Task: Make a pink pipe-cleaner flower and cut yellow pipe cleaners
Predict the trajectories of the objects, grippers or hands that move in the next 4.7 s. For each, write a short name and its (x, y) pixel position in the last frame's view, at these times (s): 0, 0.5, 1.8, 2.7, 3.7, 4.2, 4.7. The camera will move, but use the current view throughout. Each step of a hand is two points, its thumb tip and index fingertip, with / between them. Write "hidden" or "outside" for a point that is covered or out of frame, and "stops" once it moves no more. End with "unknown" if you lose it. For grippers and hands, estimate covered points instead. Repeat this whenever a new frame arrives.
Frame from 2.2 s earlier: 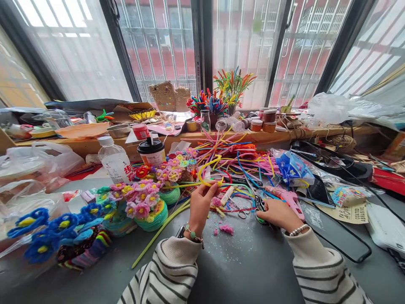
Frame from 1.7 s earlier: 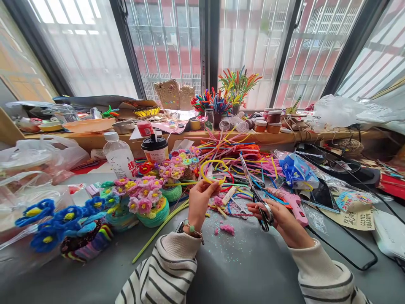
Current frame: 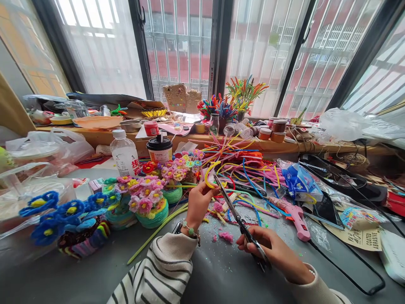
black-handled scissors: (241, 223) (243, 222) (243, 222) (272, 219) stops
long yellow pipe cleaner: (208, 173) (211, 177) (214, 177) (210, 179) (214, 183) (222, 187) (222, 187)
left hand: (221, 190)/(219, 188) (224, 192)/(223, 191) (226, 192)/(225, 193) (210, 191)/(208, 193) (210, 195)/(209, 196) (205, 188)/(209, 179) (229, 199)/(230, 191)
right hand: (247, 246)/(241, 245) (250, 241)/(240, 241) (250, 244)/(253, 250) (276, 230)/(281, 232) (224, 175)/(222, 177) (240, 191)/(239, 190) (233, 197)/(231, 195)

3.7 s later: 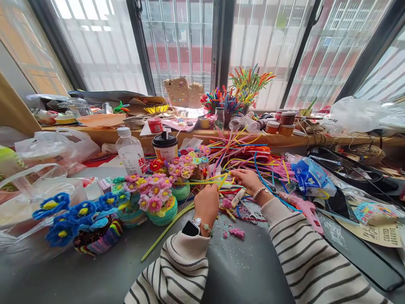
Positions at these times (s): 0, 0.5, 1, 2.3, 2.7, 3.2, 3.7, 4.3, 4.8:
left hand: (218, 192)/(217, 192) (214, 185)/(217, 175) (238, 195)/(239, 187) (238, 196)/(237, 196) (232, 195)/(232, 195) (214, 194)/(213, 196) (211, 200)/(213, 202) (203, 198)/(205, 200) (221, 203)/(217, 205)
right hand: (232, 171)/(230, 173) (250, 187)/(248, 186) (243, 193)/(240, 192) (315, 230)/(311, 220) (312, 228)/(310, 221) (254, 202)/(249, 201) (263, 203)/(258, 199) (279, 202)/(275, 202) (259, 212)/(260, 216)

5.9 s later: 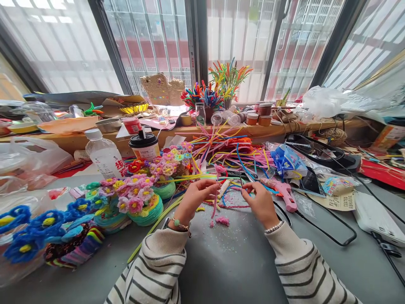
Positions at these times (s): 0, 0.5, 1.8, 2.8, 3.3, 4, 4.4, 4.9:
pink pipe cleaner with coiled petals: (215, 199) (216, 189) (215, 190) (227, 183) stops
thin metal rod: (242, 184) (238, 183) (222, 204) (229, 194) stops
left hand: (221, 187)/(221, 186) (216, 182)/(217, 179) (212, 179)/(214, 177) (227, 191)/(225, 195) (231, 194)/(227, 198) (228, 192)/(225, 196) (231, 196)/(227, 199) (231, 197)/(228, 201)
right hand: (242, 189)/(242, 189) (234, 191)/(235, 198) (219, 216)/(235, 222) (228, 206)/(231, 216) (229, 206)/(234, 215) (232, 206)/(234, 215) (229, 205)/(234, 213) (228, 202)/(233, 213)

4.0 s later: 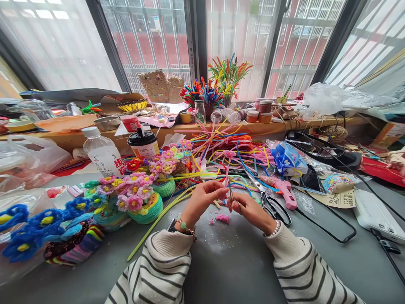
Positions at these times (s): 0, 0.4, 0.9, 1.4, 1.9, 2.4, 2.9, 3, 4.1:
left hand: (228, 190)/(225, 194) (231, 194)/(227, 197) (231, 195)/(228, 199) (233, 198)/(229, 204) (230, 193)/(227, 198) (233, 196)/(229, 202) stops

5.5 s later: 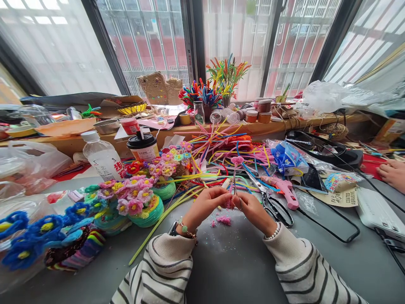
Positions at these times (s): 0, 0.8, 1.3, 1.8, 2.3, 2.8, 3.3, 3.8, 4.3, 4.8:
pink pipe cleaner with coiled petals: (234, 186) (235, 186) (230, 186) (236, 187) (233, 183) (234, 188) (234, 190) (226, 194) (227, 196) (228, 197)
left hand: (232, 196)/(234, 203) (232, 194)/(233, 201) (233, 196)/(232, 201) (234, 197)/(234, 203) (232, 196)/(231, 200) (234, 200)/(232, 204) (235, 201)/(232, 205) (228, 189)/(229, 193) (230, 191)/(230, 197) (231, 193)/(231, 198)
right hand: (232, 197)/(233, 210) (231, 197)/(236, 208) (230, 196)/(241, 209) (233, 197)/(233, 207) (236, 191)/(241, 206) (234, 196)/(236, 207) (233, 194)/(246, 206) (228, 201)/(243, 211) (233, 201)/(234, 213) (229, 199)/(236, 212)

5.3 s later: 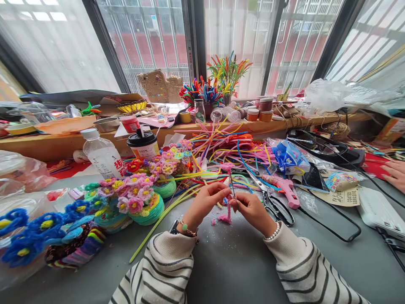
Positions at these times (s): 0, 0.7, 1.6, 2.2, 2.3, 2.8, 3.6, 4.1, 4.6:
pink pipe cleaner with coiled petals: (228, 196) (227, 195) (229, 196) (225, 194) (225, 194) (225, 194) (224, 194) (225, 195) (228, 188)
thin metal rod: (234, 190) (234, 189) (232, 194) (233, 193) (231, 194) (230, 196) (231, 195) (230, 199) (232, 191)
left hand: (232, 191)/(231, 196) (230, 190)/(230, 195) (233, 193)/(231, 198) (228, 187)/(227, 191) (229, 188)/(226, 192) (230, 190)/(227, 193) (228, 187)/(223, 192) (231, 190)/(224, 193) (233, 195)/(230, 197)
right hand: (229, 199)/(237, 212) (232, 198)/(233, 212) (232, 203)/(234, 217) (231, 202)/(236, 214) (231, 203)/(235, 214) (227, 207)/(236, 216) (227, 201)/(238, 215) (224, 211)/(239, 216) (228, 201)/(237, 211)

